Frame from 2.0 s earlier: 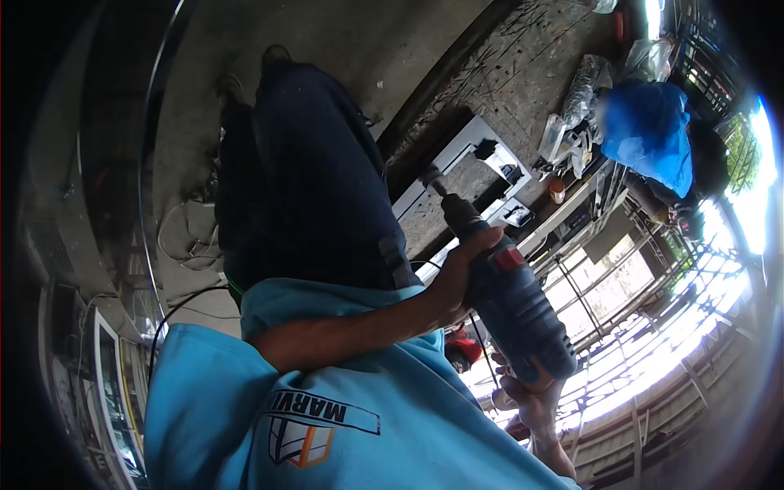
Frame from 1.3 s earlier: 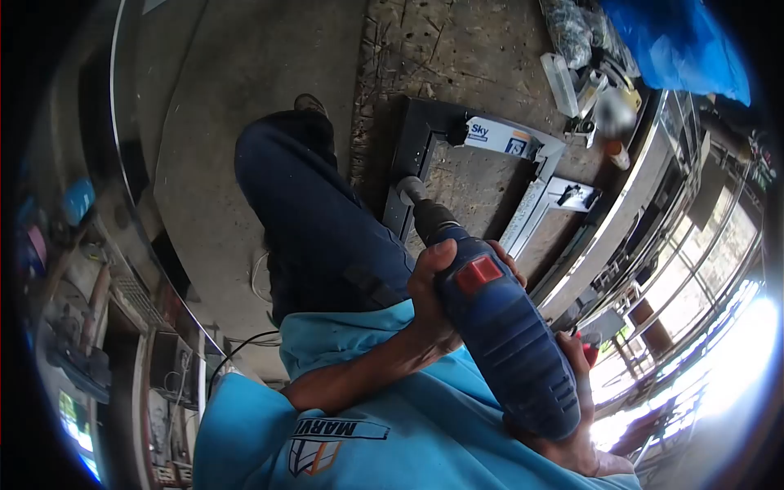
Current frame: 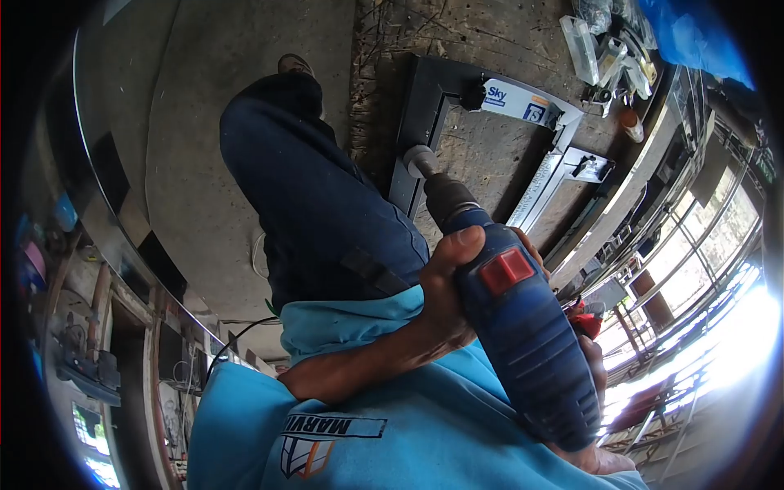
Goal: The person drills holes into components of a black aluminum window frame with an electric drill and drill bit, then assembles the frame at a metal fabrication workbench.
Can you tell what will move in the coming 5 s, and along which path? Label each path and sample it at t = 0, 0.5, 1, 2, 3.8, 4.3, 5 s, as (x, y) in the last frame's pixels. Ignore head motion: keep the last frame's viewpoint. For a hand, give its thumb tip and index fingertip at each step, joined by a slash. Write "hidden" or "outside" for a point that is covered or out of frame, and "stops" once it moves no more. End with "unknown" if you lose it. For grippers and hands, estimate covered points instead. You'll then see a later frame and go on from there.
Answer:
left hand: (445, 230)/(526, 246) (459, 220)/(529, 242) (454, 223)/(531, 241) (459, 222)/(530, 243) (451, 218)/(530, 244) stops

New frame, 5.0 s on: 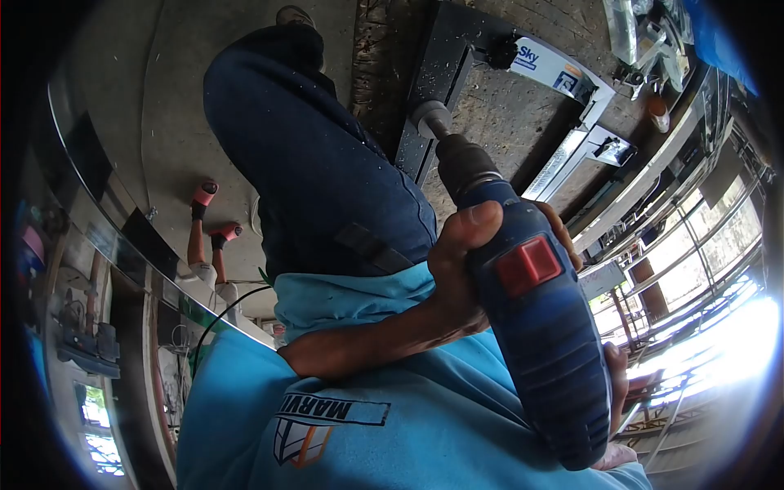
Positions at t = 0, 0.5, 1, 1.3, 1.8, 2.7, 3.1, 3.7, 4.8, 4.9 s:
left hand: (476, 196)/(562, 230) (477, 193)/(561, 231) (468, 194)/(559, 230) (475, 195)/(562, 232) (453, 203)/(552, 222) (453, 208)/(557, 220) (447, 206)/(557, 223) (469, 198)/(560, 236) stops

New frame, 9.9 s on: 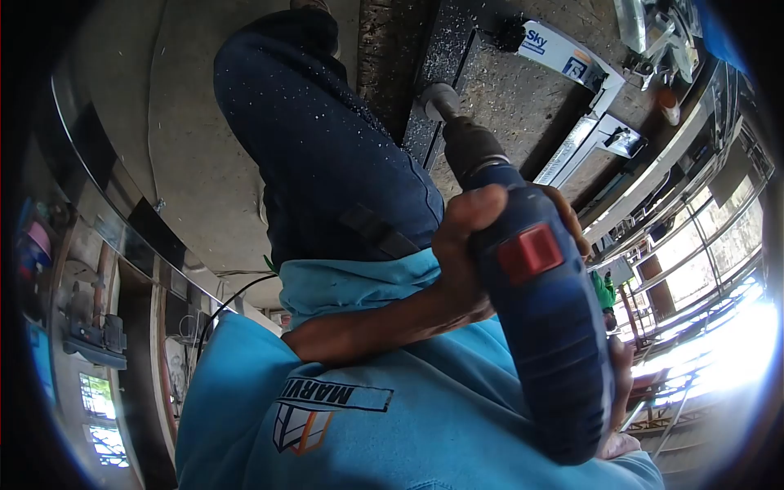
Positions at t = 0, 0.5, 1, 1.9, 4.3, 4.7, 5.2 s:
right hand: (627, 323)/(562, 320) (627, 318)/(565, 315) (621, 301)/(558, 301) (622, 324)/(564, 319) unknown

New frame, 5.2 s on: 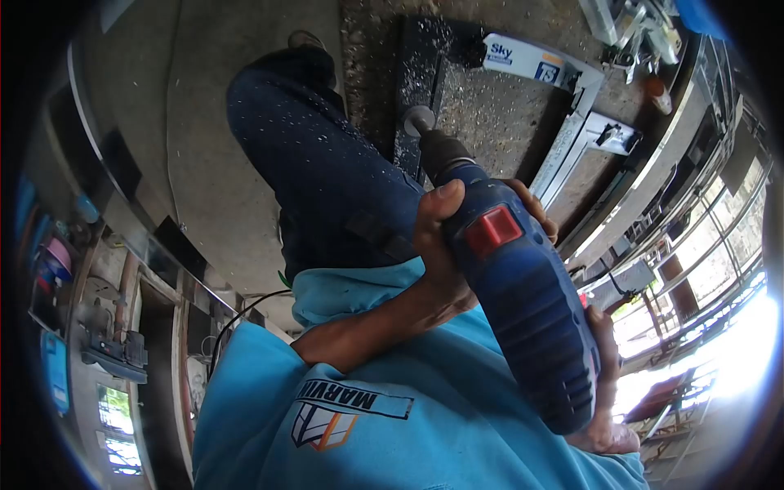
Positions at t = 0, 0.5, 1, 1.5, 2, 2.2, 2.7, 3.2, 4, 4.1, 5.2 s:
blue electric drill with hole saw bit: (508, 269) (508, 252) (575, 275) (523, 262) (485, 286) (480, 295) (435, 324) (407, 332) (426, 322) (430, 326) (422, 331)
left hand: (434, 176)/(530, 196) (432, 188)/(526, 208) (588, 311)/(615, 290) (500, 342)/(497, 265) (198, 249)/(184, 234) (190, 265)/(177, 248) (199, 243)/(186, 224) (238, 134)/(226, 127) (127, 206)/(125, 199) (144, 215)/(139, 206) (608, 114)/(604, 76)
right hand: (549, 379)/(605, 294) (535, 410)/(586, 317) (562, 418)/(608, 321) (499, 344)/(538, 259) (437, 340)/(503, 319) (437, 333)/(494, 325) (412, 355)/(451, 359) (404, 351)/(420, 360) (431, 335)/(440, 346) (445, 342)/(452, 348) (440, 340)/(443, 338)

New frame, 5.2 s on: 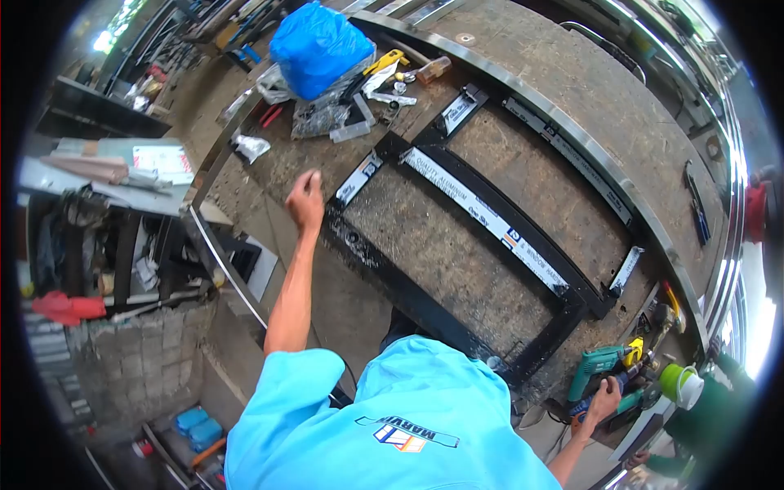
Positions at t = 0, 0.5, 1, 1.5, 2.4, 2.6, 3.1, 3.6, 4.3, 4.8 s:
left hand: (315, 176)/(311, 173) (393, 115)/(394, 105) (378, 95)/(374, 73) (348, 244)/(341, 223) (361, 310)/(350, 298) (345, 321)/(336, 311) (336, 276)/(329, 267) (329, 258)/(328, 250) (339, 242)/(339, 234) (340, 240)/(337, 226)
right hand: (604, 381)/(609, 377) (477, 419)/(485, 421) (519, 406)/(531, 413) (595, 356)/(620, 363) (580, 352)/(585, 347) (592, 346)/(592, 342) (515, 271)/(512, 265) (349, 222)/(353, 209) (359, 230)/(362, 226) (352, 223)/(353, 221)

